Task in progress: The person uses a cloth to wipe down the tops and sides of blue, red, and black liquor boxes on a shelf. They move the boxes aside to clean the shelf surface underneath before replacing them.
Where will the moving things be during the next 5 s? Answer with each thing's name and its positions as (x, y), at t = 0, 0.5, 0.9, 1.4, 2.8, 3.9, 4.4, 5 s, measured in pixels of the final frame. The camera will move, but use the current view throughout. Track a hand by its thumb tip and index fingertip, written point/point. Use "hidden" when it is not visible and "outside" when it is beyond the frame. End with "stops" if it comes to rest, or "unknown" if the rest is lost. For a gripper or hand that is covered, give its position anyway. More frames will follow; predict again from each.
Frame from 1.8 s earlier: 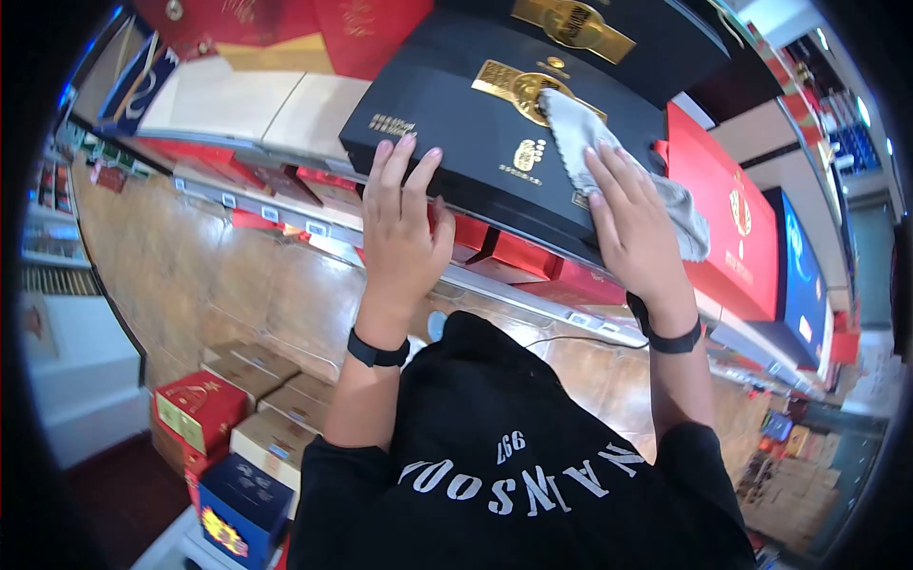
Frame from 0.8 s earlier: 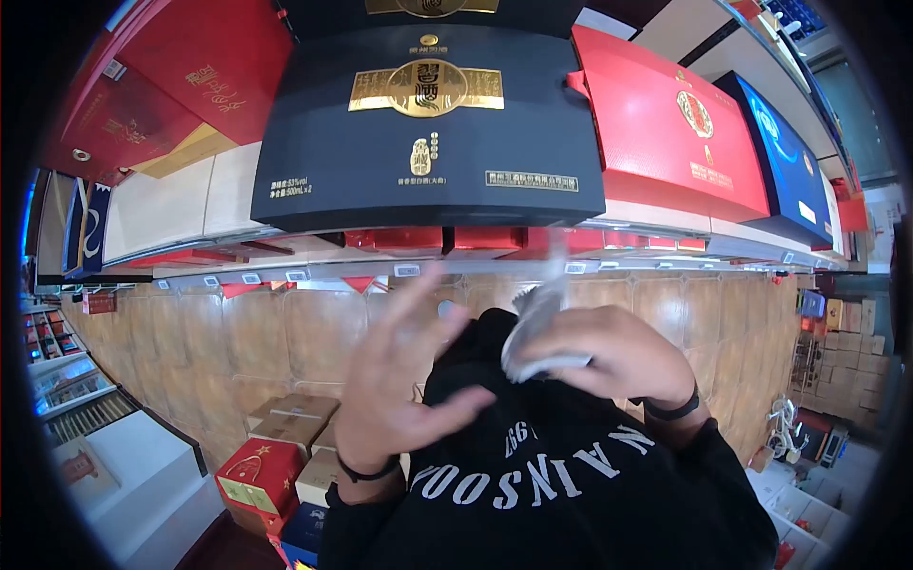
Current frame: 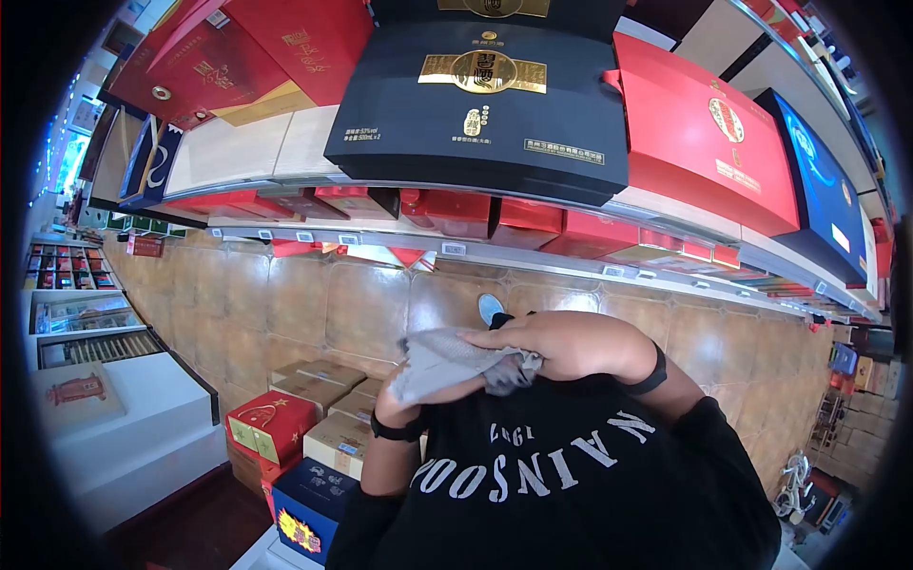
gray cleaning cloth: (456, 365) (505, 320) (558, 378) (415, 108) (596, 110) (569, 124) (561, 94) (584, 119)
left hand: (489, 381)/(509, 360) (504, 372)/(515, 336) (505, 414)/(518, 401) (309, 147)/(317, 113) (411, 111)/(410, 65) stops
right hand: (526, 371)/(465, 337) (531, 346)/(506, 319) (557, 358)/(539, 341) (369, 162)/(394, 144) (545, 137)/(579, 115) (540, 167)/(560, 130) (546, 133)/(552, 97) (570, 164)/(578, 130)

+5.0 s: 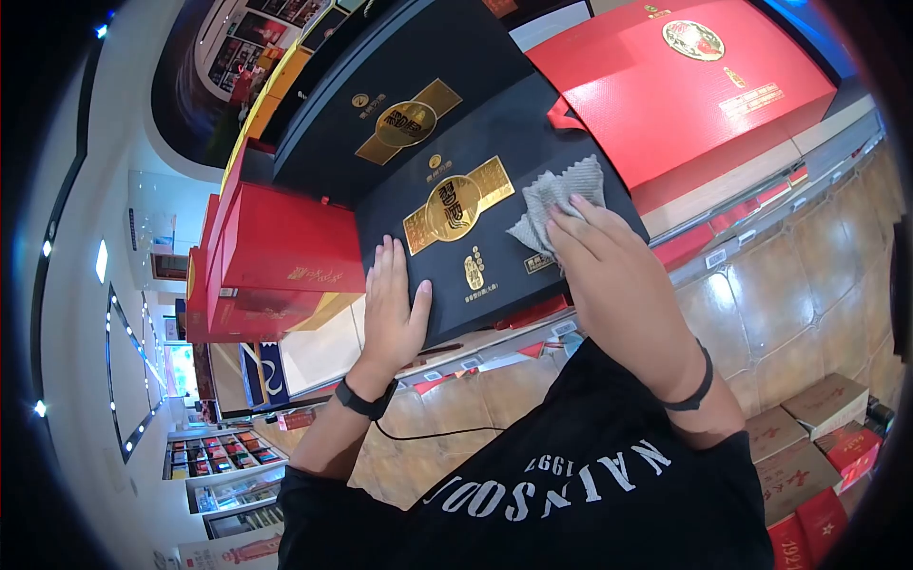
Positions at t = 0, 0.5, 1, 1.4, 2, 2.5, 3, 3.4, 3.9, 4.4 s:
gray cleaning cloth: (556, 204) (533, 176) (525, 183) (538, 212) (516, 182) (511, 134) (420, 312) (414, 299) (410, 259) (387, 259)
left hand: (425, 285)/(396, 243) (427, 288)/(396, 240) (424, 289)/(391, 244) (425, 297)/(392, 251) (423, 303)/(395, 254) (419, 303)/(393, 258) (442, 346)/(403, 267) (410, 326)/(406, 308) (379, 307)/(361, 281) (380, 308)/(362, 284)
right hand: (574, 263)/(558, 221) (541, 221)/(528, 181) (536, 236)/(528, 198) (557, 265)/(539, 217) (537, 217)/(498, 175) (517, 152)/(492, 122) (441, 288)/(404, 269) (439, 334)/(398, 276) (448, 317)/(407, 284) (421, 295)/(386, 276)

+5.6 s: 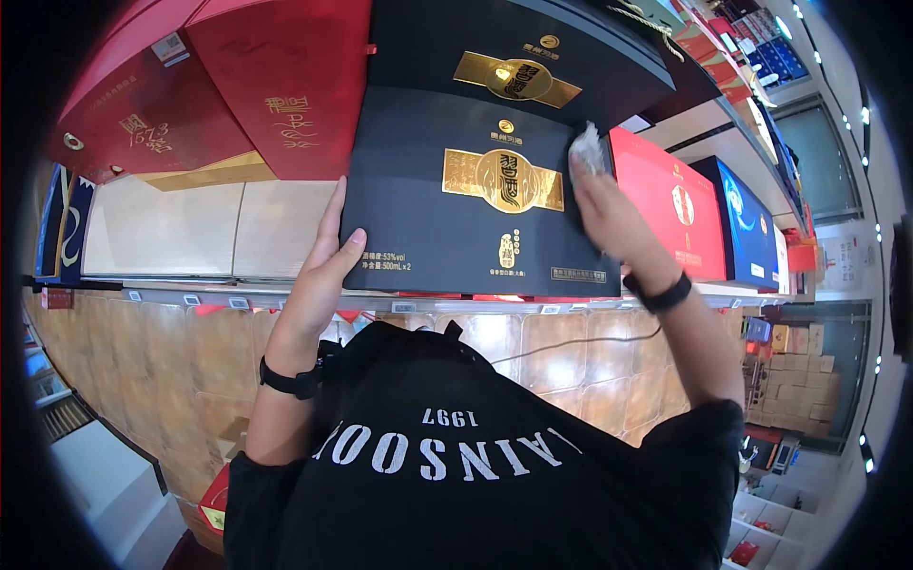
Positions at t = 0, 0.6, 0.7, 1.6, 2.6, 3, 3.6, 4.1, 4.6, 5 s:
gray cleaning cloth: (586, 154) (549, 132) (550, 130) (620, 249) (481, 229) (596, 268) (598, 263) (588, 247) (604, 301) (604, 283)
left hand: (363, 230)/(349, 180) (361, 232)/(349, 182) (361, 232)/(349, 182) (366, 228)/(355, 182) (355, 229)/(348, 184) (418, 264)/(438, 218) (470, 291)/(518, 232) (476, 293)/(515, 231) (472, 290)/(516, 234) (459, 284)/(507, 226)
right hand: (580, 191)/(573, 154) (542, 164)/(525, 125) (546, 153)/(535, 121) (599, 288)/(603, 256) (479, 294)/(483, 262) (591, 280)/(601, 256) (580, 286)/(588, 260) (580, 265)/(594, 242) (615, 301)/(618, 283) (605, 296)/(603, 279)

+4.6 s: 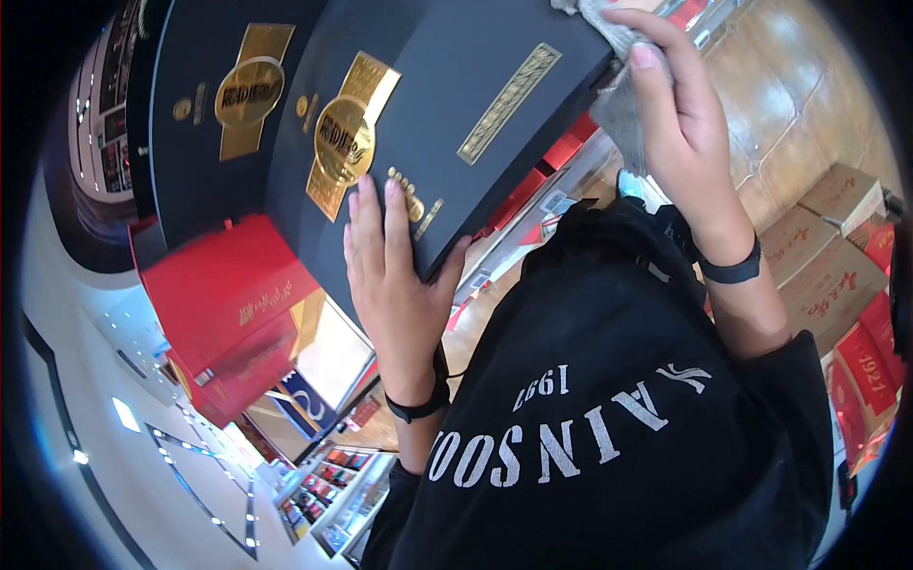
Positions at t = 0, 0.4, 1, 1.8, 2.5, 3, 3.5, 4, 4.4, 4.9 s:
gray cleaning cloth: (621, 71) (600, 41) outside (593, 3) (513, 178) (506, 220) (348, 327) (329, 310) (354, 285) (374, 355)
left hand: (459, 240)/(393, 179) (448, 245)/(384, 181) (432, 257)/(376, 187) (434, 252)/(379, 183) (448, 242)/(390, 186) (385, 337)/(347, 308) (401, 352)/(378, 322) (435, 360)/(401, 329) (445, 356)/(413, 322) (443, 360)/(420, 328)
right hand: (634, 55)/(608, 22) (626, 55)/(596, 36) (660, 21)/outside (622, 78)/(620, 21) (531, 216)/(502, 200) (490, 221)/(491, 207) (380, 367)/(345, 375) (337, 308)/(320, 312) (345, 289)/(343, 272) (365, 354)/(367, 344)

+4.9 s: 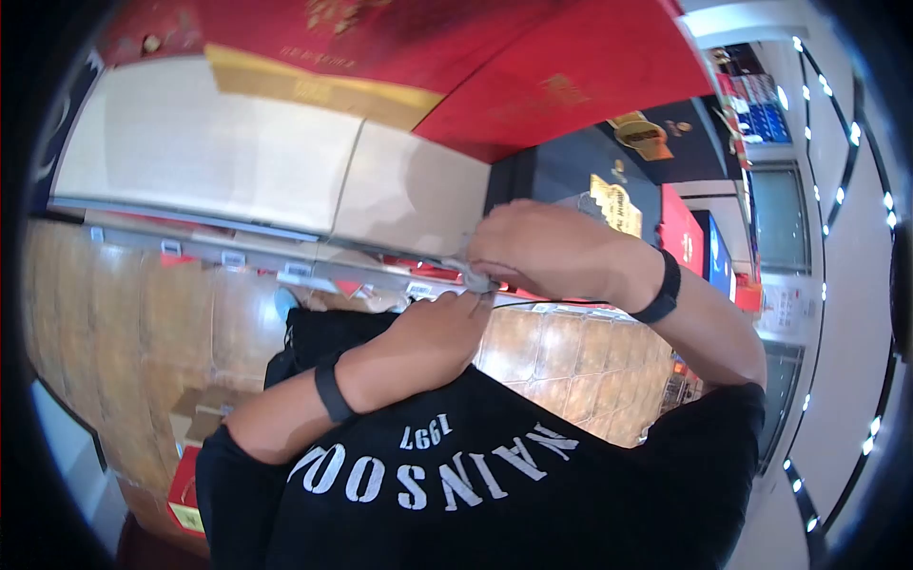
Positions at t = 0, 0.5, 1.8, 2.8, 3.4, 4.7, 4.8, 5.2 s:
gray cleaning cloth: (475, 275) (588, 238) (452, 272) (315, 177) (450, 166) (402, 217) (458, 214) (439, 219)
left hand: (469, 339)/(485, 297) (544, 284)/(563, 252) (422, 302)/(413, 260) (250, 229)/(243, 160) (253, 230)/(246, 161) (251, 199)/(254, 163) (247, 199)/(254, 164) (241, 200)/(251, 164)
right hand: (494, 269)/(490, 262) (573, 297)/(559, 264) (505, 340)/(526, 274) (330, 242)/(310, 194) (438, 199)/(449, 166) (407, 275)/(400, 232) (435, 265)/(433, 223) (418, 263)/(421, 226)

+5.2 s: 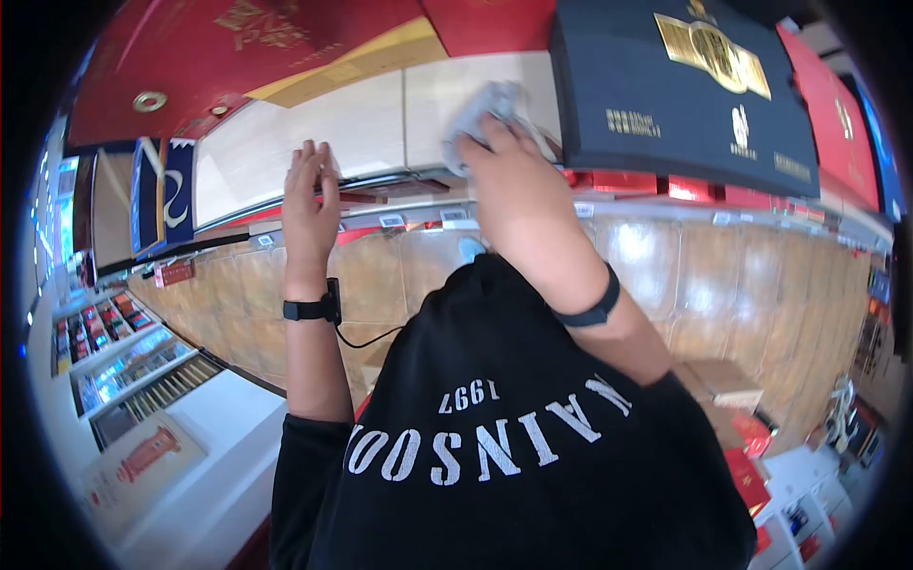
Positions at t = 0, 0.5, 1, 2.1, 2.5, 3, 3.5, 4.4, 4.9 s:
gray cleaning cloth: (488, 123) (438, 113) (379, 138) (187, 174) (214, 151) (340, 111) (511, 89) (246, 116) (200, 164)
left hand: (325, 173)/(324, 145) (327, 178)/(319, 152) (323, 184)/(312, 160) (209, 265)/(193, 241) (215, 247)/(201, 218) (224, 228)/(220, 205) (233, 230)/(224, 203) (231, 230)/(223, 206) (223, 230)/(219, 210)
right hand: (480, 172)/(475, 136) (446, 161)/(422, 120) (403, 178)/(369, 153) (197, 188)/(190, 179) (223, 160)/(214, 147) (354, 133)/(337, 106) (502, 125)/(510, 92) (253, 135)/(251, 109) (213, 180)/(201, 172)

